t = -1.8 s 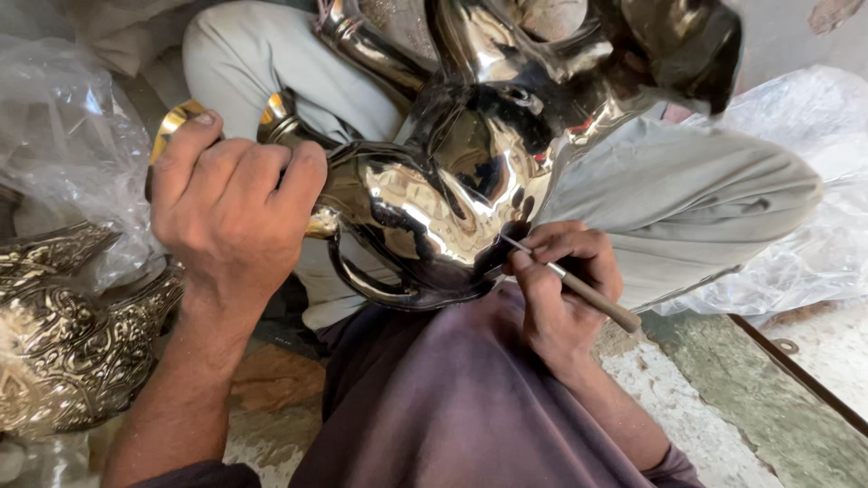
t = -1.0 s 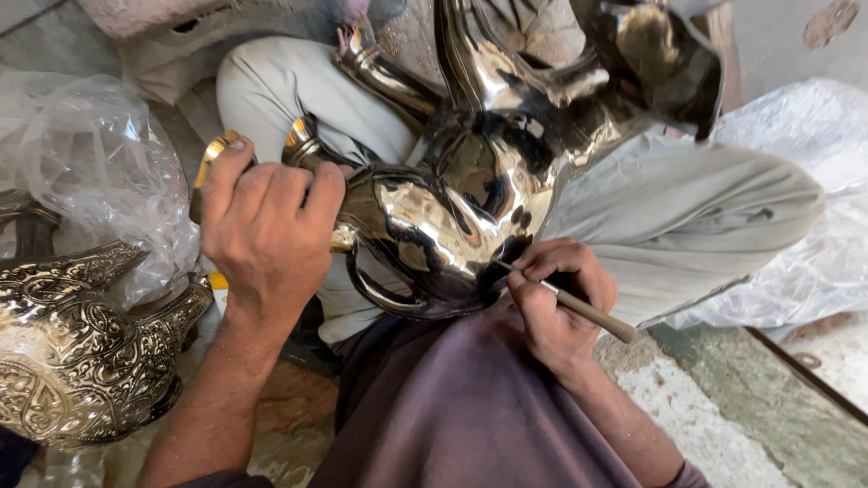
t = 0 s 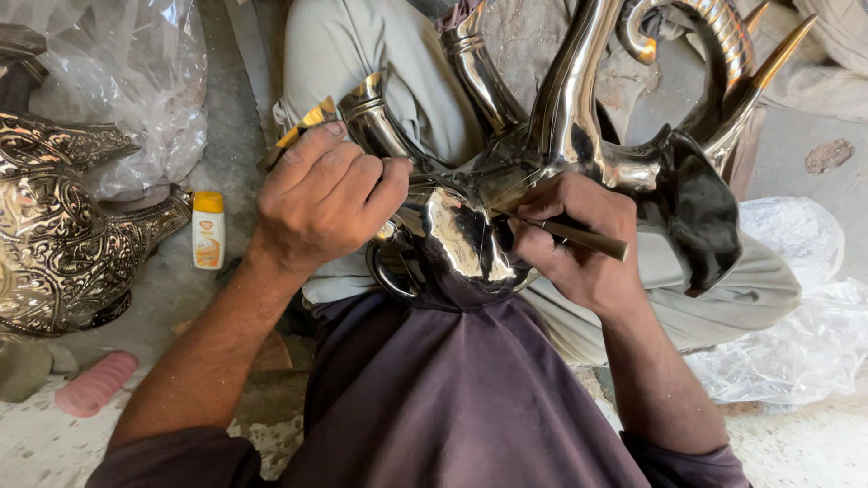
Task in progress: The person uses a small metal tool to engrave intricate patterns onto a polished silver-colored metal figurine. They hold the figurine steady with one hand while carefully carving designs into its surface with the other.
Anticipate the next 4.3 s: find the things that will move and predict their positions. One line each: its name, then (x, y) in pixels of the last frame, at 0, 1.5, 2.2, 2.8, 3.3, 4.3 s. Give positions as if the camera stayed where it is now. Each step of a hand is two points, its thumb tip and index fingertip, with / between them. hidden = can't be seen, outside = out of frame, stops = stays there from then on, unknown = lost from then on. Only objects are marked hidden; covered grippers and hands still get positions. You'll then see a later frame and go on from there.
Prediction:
wooden-handled engraving tool: (562, 230) (563, 231) (565, 246) (568, 265) (566, 292) (558, 320)
left hand: (398, 155)/(389, 162) (389, 149)/(383, 163) (389, 139)/(386, 159) (387, 137)/(388, 155) (391, 140)/(389, 151) (406, 139)/(393, 149)
right hand: (520, 226)/(538, 217) (502, 228)/(521, 235) (521, 240)/(536, 245) (529, 255)/(539, 259) (526, 270)/(539, 275) (522, 279)/(541, 296)

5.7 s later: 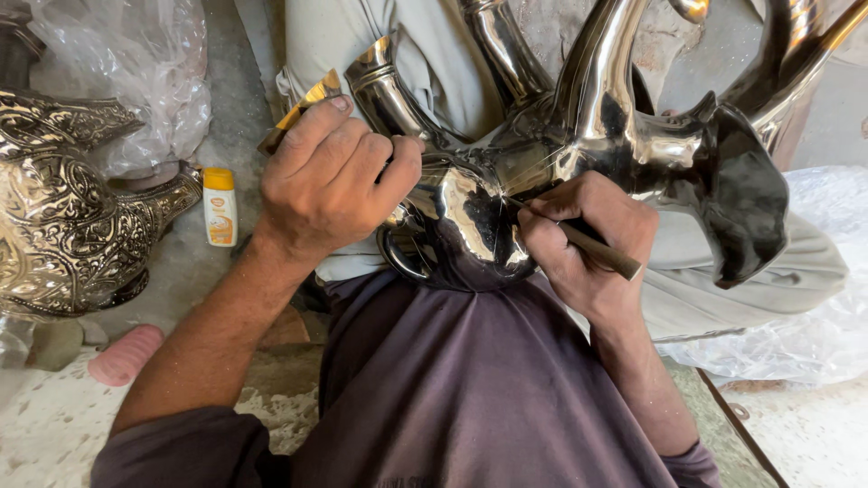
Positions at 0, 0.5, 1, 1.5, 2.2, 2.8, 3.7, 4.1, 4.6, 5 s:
wooden-handled engraving tool: (575, 236) (572, 248) (580, 248) (570, 247) (569, 260) (577, 256) (567, 255) (566, 260) (570, 269) (570, 270)
left hand: (400, 135)/(394, 142) (400, 130)/(394, 139) (396, 129)/(393, 138) (407, 121)/(397, 132) (411, 125)/(392, 136) (412, 120)/(397, 129) (409, 119)/(390, 130) (406, 118)/(390, 130) (413, 114)/(393, 127) (399, 113)/(395, 123)
right hand: (534, 212)/(555, 218) (523, 226)/(545, 228) (535, 227)/(551, 227) (524, 226)/(538, 228) (522, 243)/(544, 246) (527, 236)/(547, 242) (525, 234)/(545, 237) (522, 243)/(536, 243) (526, 254)/(539, 256) (524, 260)/(535, 260)

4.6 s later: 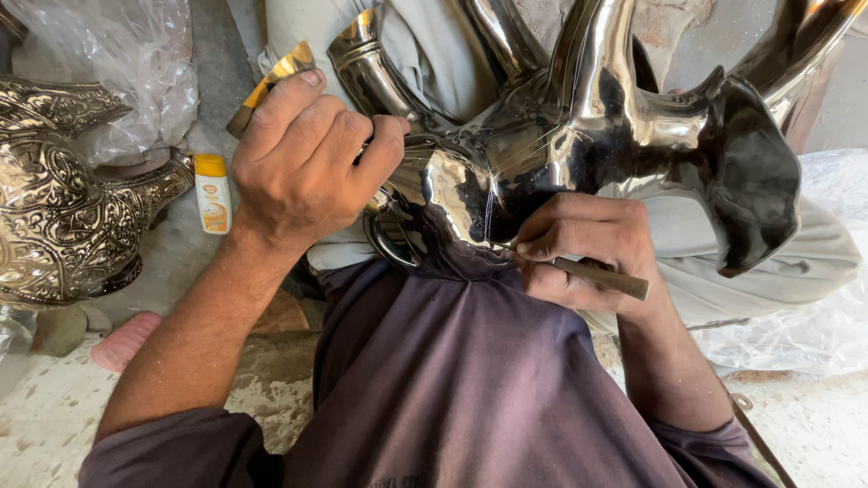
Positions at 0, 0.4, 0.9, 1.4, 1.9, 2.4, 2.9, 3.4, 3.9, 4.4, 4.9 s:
wooden-handled engraving tool: (571, 267) (571, 269) (570, 272) (570, 273) (577, 278) (569, 280) (569, 286) (572, 285) (569, 260) (567, 264) (573, 271)
left hand: (401, 105)/(380, 120) (386, 106)/(383, 116) (388, 104)/(386, 113) (384, 106)/(379, 115) (388, 101)/(381, 111) (383, 100)/(381, 108) (395, 94)/(374, 111) (391, 103)/(369, 115) (383, 102)/(373, 112) (375, 104)/(370, 111) (374, 102)/(370, 109)
right hand: (525, 252)/(539, 253) (523, 258)/(534, 258) (527, 263)/(534, 267) (535, 274)/(540, 272) (543, 246)/(557, 250) (537, 248)/(546, 253) (534, 259)/(548, 268) (535, 263)/(548, 268) (528, 250)/(535, 242) (529, 251)/(539, 248) (537, 257)/(545, 259)

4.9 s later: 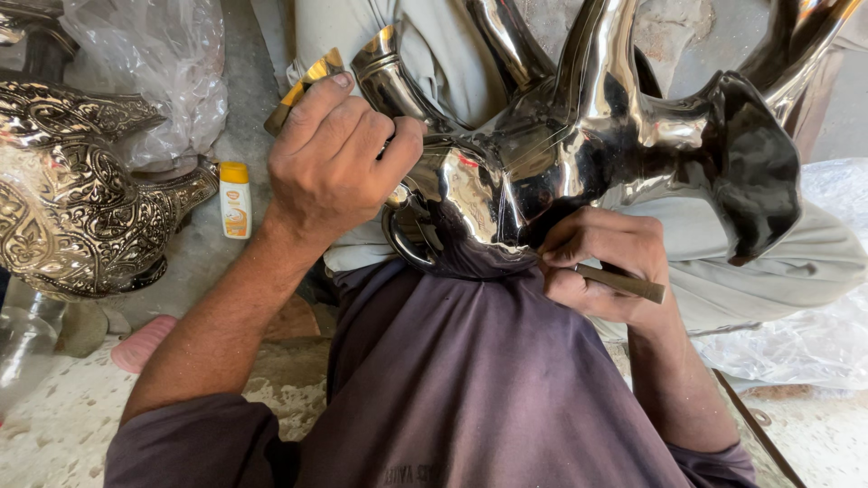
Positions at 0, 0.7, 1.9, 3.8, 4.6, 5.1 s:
smooth polished metal elephant figurine: (545, 163) (546, 157) (532, 149) (549, 140) stops
wooden-handled engraving tool: (591, 272) (585, 270) (578, 245) (624, 127) (659, 124) (668, 136)
ornately engraved metal elephant figurine: (73, 207) (73, 207) (73, 207) (70, 156) (15, 55) outside
left hand: (405, 110)/(400, 117) (397, 112)/(397, 122) (394, 102)/(393, 108) outside outside outside
right hand: (556, 259)/(564, 261) (549, 234)/(565, 240) (535, 241)/(551, 236) (581, 111)/(598, 107) (613, 108)/(634, 112) (624, 112)/(640, 118)

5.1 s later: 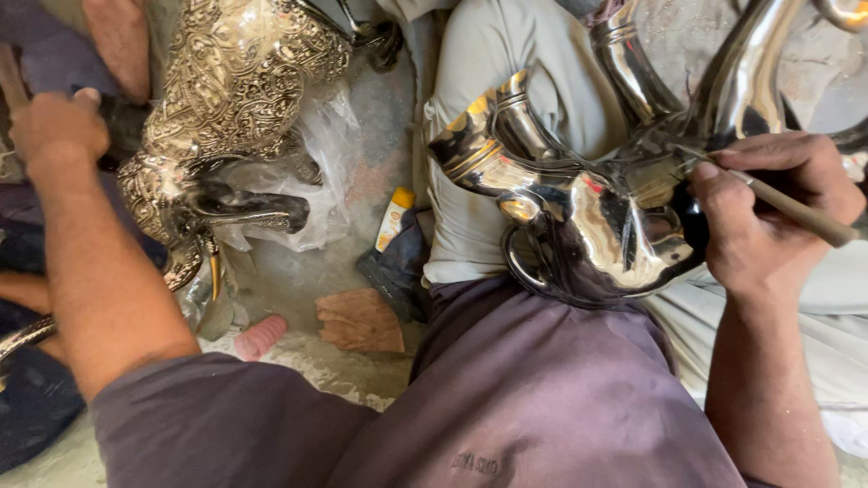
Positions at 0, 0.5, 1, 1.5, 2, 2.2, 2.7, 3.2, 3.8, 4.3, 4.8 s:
smooth polished metal elephant figurine: (658, 183) (658, 183) (668, 215) (649, 195) (639, 196) (637, 195) (638, 196) (645, 193) (669, 206) (690, 215) (696, 218)
wooden-handled engraving tool: (766, 192) (762, 249) (741, 260) (706, 243) (706, 239) (702, 238) (706, 247) (723, 270) (731, 319) (723, 345) (717, 355)
ornately engraved metal elephant figurine: (224, 98) (448, 105) stops
left hand: (89, 90)/(63, 115) (391, 122)/(347, 71) (522, 111)/(518, 96) (508, 110)/(509, 107) (500, 111)/(506, 107) (499, 112)/(507, 109) (501, 110)/(508, 110) (501, 113)/(513, 107) (516, 112)/(533, 107) (538, 108)/(547, 108) (542, 106)/(556, 102)
right hand: (725, 171)/(739, 177) (721, 227)/(741, 226) (698, 243)/(704, 238) (662, 226)/(678, 227) (659, 223)/(679, 230) (651, 231)/(671, 232) (654, 240)/(678, 238) (671, 254)/(689, 257) (687, 279)/(706, 290) (691, 293)/(709, 317) (689, 311)/(705, 328)

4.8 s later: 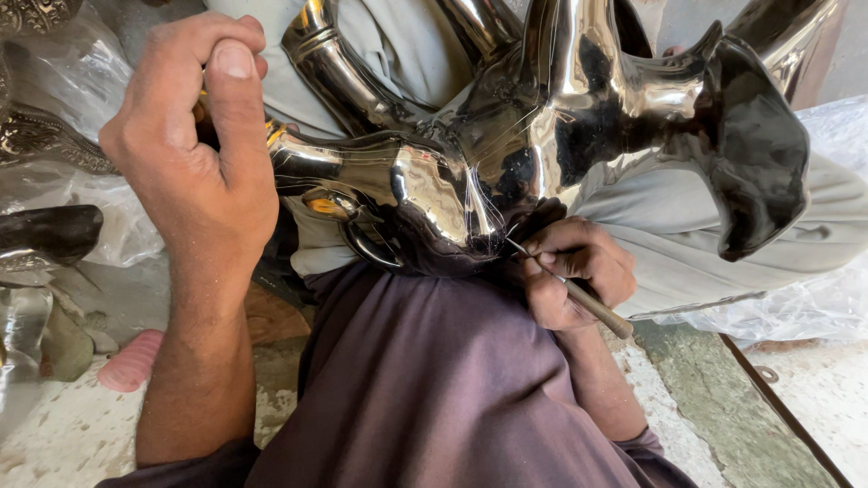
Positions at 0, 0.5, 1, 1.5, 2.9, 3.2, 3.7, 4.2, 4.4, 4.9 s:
smooth polished metal elephant figurine: (510, 152) (519, 148) (524, 145) (501, 152) (450, 132) (453, 129) (477, 132) (509, 143) (517, 145) (524, 142)
wooden-handled engraving tool: (572, 289) (570, 292) (565, 295) (586, 243) (559, 196) (562, 207) (576, 231) (587, 264) (582, 271) (578, 280)
left hand: (220, 74)/(253, 54) (226, 66)/(257, 44) (229, 61)/(258, 41) (228, 73)/(253, 54) (227, 87)/(248, 56) (226, 79)/(250, 59) (232, 63)/(256, 55) (245, 70)/(269, 51) (243, 64)/(273, 46) (244, 60)/(274, 37)
right hand: (541, 247)/(558, 262) (540, 259)/(557, 267) (535, 264)/(551, 273) (538, 222)/(549, 218) (502, 192)/(528, 192) (513, 200)/(531, 203) (521, 216)/(540, 216) (544, 231)/(556, 241) (544, 234)/(557, 246) (538, 243)/(561, 255)

